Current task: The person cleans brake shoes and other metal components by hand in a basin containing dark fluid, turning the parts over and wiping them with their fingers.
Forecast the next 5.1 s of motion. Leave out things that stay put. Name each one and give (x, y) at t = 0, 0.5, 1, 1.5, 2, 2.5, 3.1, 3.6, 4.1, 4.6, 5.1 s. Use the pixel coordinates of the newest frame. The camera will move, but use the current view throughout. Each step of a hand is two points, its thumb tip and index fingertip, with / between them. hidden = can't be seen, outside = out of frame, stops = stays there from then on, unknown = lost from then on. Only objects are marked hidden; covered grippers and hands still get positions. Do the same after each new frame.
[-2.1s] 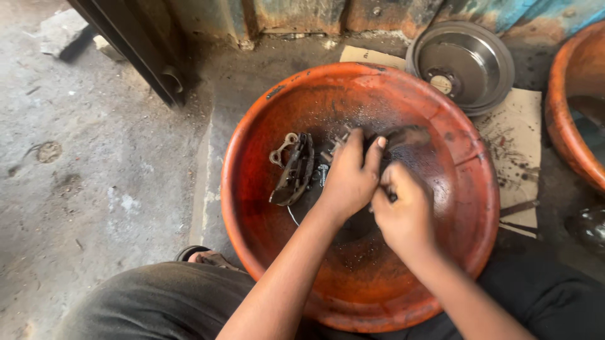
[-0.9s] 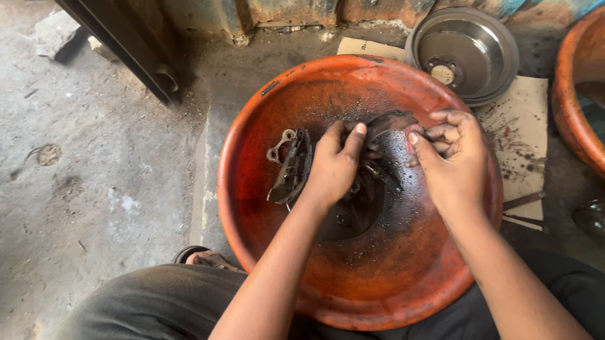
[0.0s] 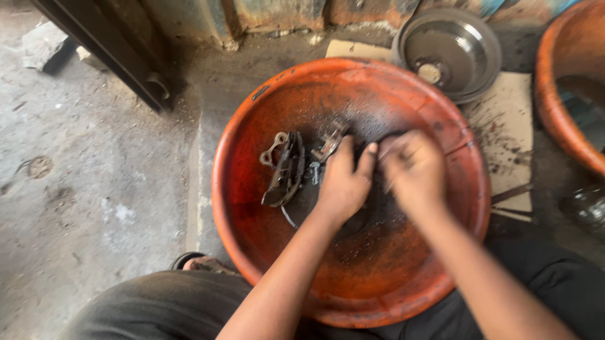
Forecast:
curved metal brake shoe: (378, 156) (366, 151) (361, 149) (358, 148) (356, 148) (355, 147) (356, 145) (358, 144) stops
small reddish sandpaper piece: (388, 149) (379, 166) (368, 186) (364, 187) (355, 196) (354, 188) (355, 191) (351, 198) (361, 180) (357, 184) (353, 188)
left hand: (371, 148)/(358, 144) (361, 140)/(353, 137) (355, 138)/(351, 141) (350, 136)/(352, 143) (350, 133)/(351, 138) (347, 133)/(345, 136) (347, 134)/(346, 141) (349, 134)/(342, 135) (350, 135)/(336, 129) (352, 135)/(345, 133) (350, 133)/(344, 134)
right hand: (383, 157)/(387, 156) (361, 182)/(363, 181) (371, 185)/(371, 185) (366, 185)/(367, 182) (359, 193)/(361, 191) (356, 185)/(362, 184) (356, 185)/(365, 188) (352, 191)/(362, 193) (365, 177)/(371, 182) (358, 180)/(365, 183) (355, 184)/(362, 185)

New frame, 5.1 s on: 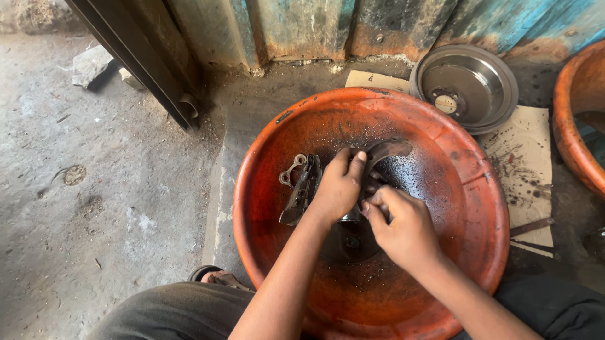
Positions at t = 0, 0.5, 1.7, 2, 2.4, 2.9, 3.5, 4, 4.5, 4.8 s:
curved metal brake shoe: (372, 161) (379, 168) (385, 179) (382, 181) (387, 177) (361, 161) (376, 171) (375, 170) (385, 192) (390, 184)
small reddish sandpaper piece: (366, 207) (382, 187) hidden hidden hidden (428, 167) (432, 165) (447, 152) (412, 170) (414, 172)
left hand: (364, 153)/(357, 153) (373, 162)/(371, 163) (378, 169)/(371, 172) (376, 170)/(369, 173) (382, 165)/(375, 165) (347, 156)/(342, 153) (363, 160)/(372, 166) (370, 173)/(380, 183) (349, 150)/(389, 184) (339, 146)/(396, 178)
right hand: (367, 203)/(374, 205) (383, 180)/(389, 185) (388, 185)/(393, 186) (390, 187)/(394, 191) (386, 194)/(391, 195) (434, 162)/(437, 160) (435, 161)/(443, 152) (448, 152)/(458, 143) (416, 168)/(418, 161) (414, 169)/(415, 165)

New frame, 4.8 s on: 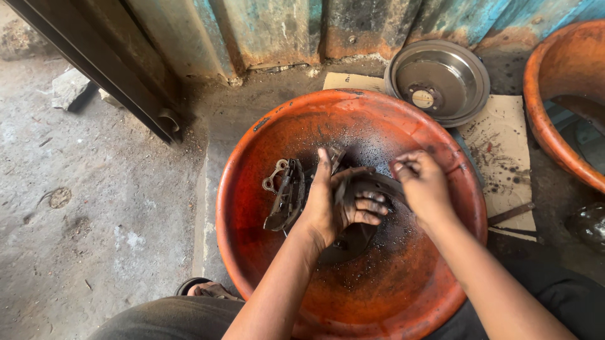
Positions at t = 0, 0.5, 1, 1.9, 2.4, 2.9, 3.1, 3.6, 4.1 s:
curved metal brake shoe: (373, 182) (376, 174) (353, 174) (360, 179) (361, 185) (362, 194) (358, 191) (361, 191) (355, 183)
small reddish sandpaper piece: (397, 168) (384, 181) (370, 195) (377, 175) (377, 183) hidden hidden hidden (364, 213)
left hand: (318, 148)/(377, 176) (386, 177)/(365, 174) (355, 156)/(352, 159) (370, 179)/(370, 165) (370, 187)/(367, 173) (370, 192)/(367, 185) (371, 192)/(366, 183) (370, 193)/(367, 183) (362, 175)/(365, 167)
right hand: (397, 165)/(397, 161) (379, 188)/(374, 181) (372, 198)/(372, 189) (376, 180)/(386, 170) (379, 182)/(375, 184) (379, 192)/(378, 192) (366, 206)/(365, 205) (371, 204)/(370, 202) (362, 209)/(361, 212)

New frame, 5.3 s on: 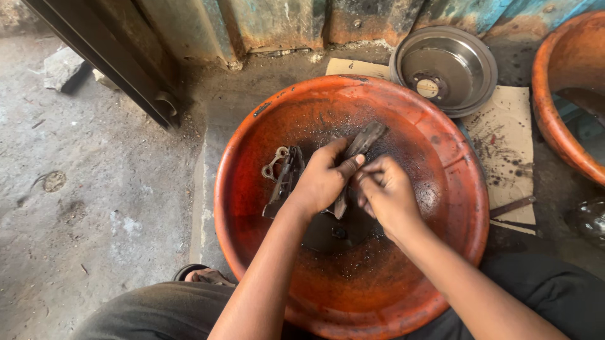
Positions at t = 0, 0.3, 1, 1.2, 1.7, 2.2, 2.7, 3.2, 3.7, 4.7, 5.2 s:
curved metal brake shoe: (352, 161) (353, 164) (355, 162) (357, 166) (357, 168) (361, 171) stops
small reddish sandpaper piece: (359, 178) (359, 181) (360, 186) (361, 187) (355, 209) (364, 201) (370, 187) (359, 211) (417, 158) (376, 184) (358, 195)
left hand: (363, 159)/(360, 148) (361, 161)/(360, 148) (364, 163)/(361, 148) (364, 165)/(362, 149) (365, 162)/(358, 141) (370, 172)/(365, 154) (366, 174)/(362, 158) (368, 170)/(360, 152) (363, 165)/(370, 161) (361, 166)/(365, 160) (362, 165)/(367, 157)
right hand: (359, 176)/(363, 173) (364, 182)/(364, 176) (362, 182)/(364, 179) (364, 184)/(362, 183) (355, 207)/(354, 207) (367, 200)/(363, 194) (371, 181)/(371, 182) (358, 210)/(360, 211) (423, 158)/(426, 150) (360, 206)/(351, 203) (360, 195)/(363, 194)

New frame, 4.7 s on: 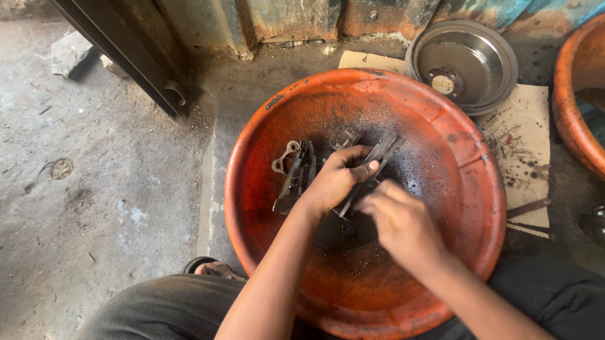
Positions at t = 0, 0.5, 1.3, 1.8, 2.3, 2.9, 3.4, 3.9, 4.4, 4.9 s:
small reddish sandpaper piece: (390, 184) (371, 195) (367, 214) (377, 198) (383, 183) (392, 164) (393, 168) (381, 183) (385, 169) (384, 170)
left hand: (375, 165)/(379, 159) (377, 164)/(381, 155) (384, 172)/(378, 154) (381, 170)/(376, 157) (378, 165)/(368, 146) (381, 168)/(372, 161) (374, 178)/(368, 180) (371, 173)/(362, 175) stops
right hand: (374, 206)/(365, 203) (373, 194)/(376, 193) (370, 216)/(373, 213) (379, 196)/(381, 191) (373, 208)/(374, 201) (396, 161)/(402, 163) (393, 162)/(400, 163) (377, 181)/(382, 179) (384, 164)/(390, 162) (388, 169)/(392, 169)

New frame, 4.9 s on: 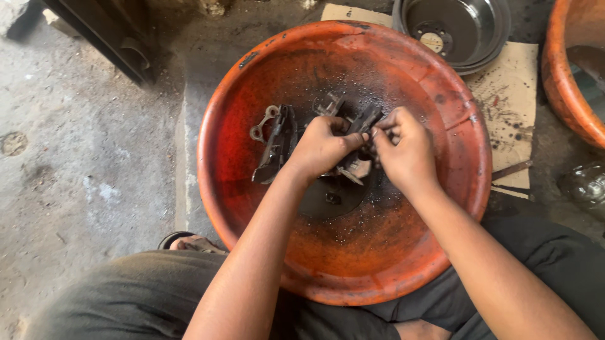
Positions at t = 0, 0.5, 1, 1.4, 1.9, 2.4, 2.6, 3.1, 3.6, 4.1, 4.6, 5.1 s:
curved metal brake shoe: (359, 142) (361, 140) (358, 131) (359, 132) (358, 135) (360, 135) (364, 137) (358, 130) (359, 127) (364, 136) (364, 133) (360, 137)
small reddish sandpaper piece: (373, 135) (370, 141) (366, 147) (356, 174) (367, 159) (371, 147) (380, 126) (359, 166) (360, 163) (353, 175) (360, 160) (355, 174)
left hand: (362, 137)/(356, 140) (365, 137)/(354, 134) (363, 129)/(359, 121) (366, 128)/(362, 105) (367, 131)/(358, 107) (366, 128)/(359, 116) (370, 130)/(359, 114) (362, 123)/(356, 105) (363, 121)/(362, 106) (370, 132)/(361, 115) stops
right hand: (378, 134)/(382, 133) (367, 143)/(371, 137) (369, 145)/(373, 141) (354, 169)/(357, 168) (372, 157)/(370, 152) (377, 144)/(376, 137) (382, 127)/(387, 116) (361, 164)/(360, 164) (364, 158)/(362, 159) (351, 171)/(351, 170) (362, 158)/(359, 155) (358, 173)/(358, 171)

